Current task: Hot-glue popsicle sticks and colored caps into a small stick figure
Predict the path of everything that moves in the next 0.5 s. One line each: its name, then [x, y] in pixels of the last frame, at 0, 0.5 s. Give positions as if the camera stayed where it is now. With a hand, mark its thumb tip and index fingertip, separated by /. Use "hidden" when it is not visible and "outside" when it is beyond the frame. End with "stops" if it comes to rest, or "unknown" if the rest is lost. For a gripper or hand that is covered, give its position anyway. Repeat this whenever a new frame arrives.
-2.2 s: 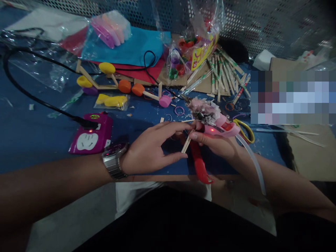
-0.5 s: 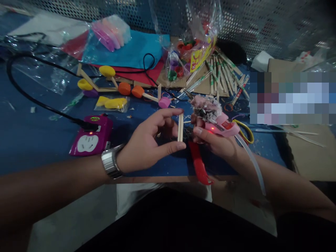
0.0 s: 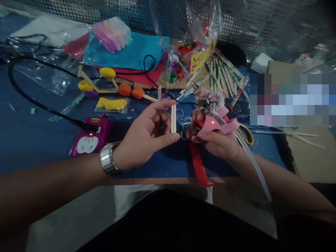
pink hot glue gun: [215, 114] [216, 102]
right hand: [196, 134]/[195, 123] [218, 111]/[199, 116]

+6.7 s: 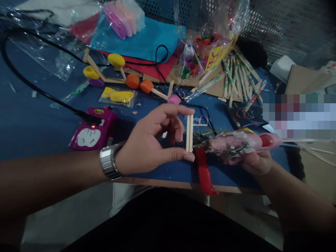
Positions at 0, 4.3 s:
pink hot glue gun: [239, 143] [244, 136]
glued pair of short wooden sticks: [190, 133] [192, 142]
left hand: [198, 164]/[198, 116] [197, 175]/[205, 122]
right hand: [253, 162]/[215, 145] [251, 151]/[217, 135]

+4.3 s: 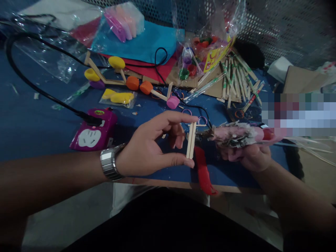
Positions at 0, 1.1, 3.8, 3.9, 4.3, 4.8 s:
pink hot glue gun: [242, 135] [244, 132] hidden hidden [239, 143] [239, 147]
left hand: [196, 173]/[203, 122] [196, 174]/[205, 125] [197, 171]/[205, 119] [197, 171]/[205, 119] [197, 169]/[205, 118] [196, 167]/[204, 116]

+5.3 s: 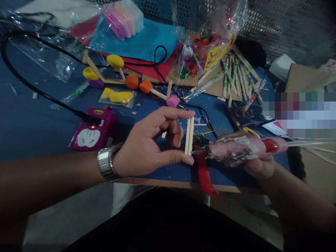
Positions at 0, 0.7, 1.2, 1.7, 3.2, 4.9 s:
pink hot glue gun: [240, 148] [269, 116] [222, 120] [210, 120] [222, 119] [233, 128]
glued pair of short wooden sticks: [190, 137] [187, 131] [184, 130] [183, 129] [186, 132] [197, 149]
short wooden stick: [200, 125] [200, 125] [200, 125] [200, 125] [200, 125] [208, 122]
left hand: [197, 167]/[201, 117] [195, 162]/[197, 113] [193, 164]/[190, 106] [191, 163]/[190, 106] [193, 162]/[191, 110] [197, 176]/[209, 135]
right hand: [253, 174]/[219, 152] [239, 127]/[235, 123] [202, 129]/[209, 118] [205, 130]/[214, 125] [204, 131]/[212, 125] [193, 145]/[201, 127]

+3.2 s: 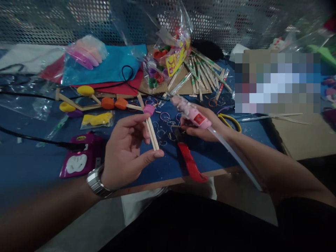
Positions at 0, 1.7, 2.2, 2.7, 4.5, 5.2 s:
pink hot glue gun: [192, 113] [199, 119] [201, 119] hidden [204, 132] [209, 131]
glued pair of short wooden sticks: [152, 134] [169, 145] [170, 146] [167, 138] stops
short wooden stick: [177, 127] [173, 120] [171, 123] hidden [175, 139] [176, 138]
left hand: [167, 157]/[151, 115] [174, 168]/[177, 130] [174, 171]/[179, 133] [173, 160]/[168, 123] [177, 161]/[164, 131] [175, 161]/[164, 129]
right hand: [180, 128]/[186, 121] [169, 143]/[175, 126] [169, 145]/[181, 131] unknown

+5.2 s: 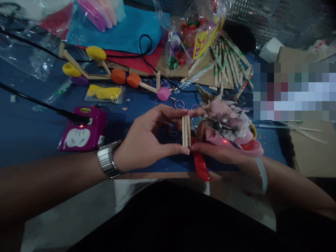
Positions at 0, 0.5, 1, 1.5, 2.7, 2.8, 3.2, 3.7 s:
pink hot glue gun: [229, 130] [228, 130] [229, 129] [229, 129] [228, 127] [228, 127] [228, 127] [223, 123]
left hand: [190, 156]/[185, 118] [191, 155]/[182, 119] [190, 156]/[185, 118] [190, 155]/[188, 118] [190, 152]/[191, 115] [190, 152]/[191, 115] [192, 151]/[192, 113] [191, 148]/[189, 112]
right hand: [189, 151]/[198, 143] [186, 151]/[197, 142] [186, 150]/[195, 142] [184, 147]/[197, 142] [185, 144]/[199, 141] [186, 144]/[199, 141] [185, 142]/[200, 138] [185, 142]/[197, 136]

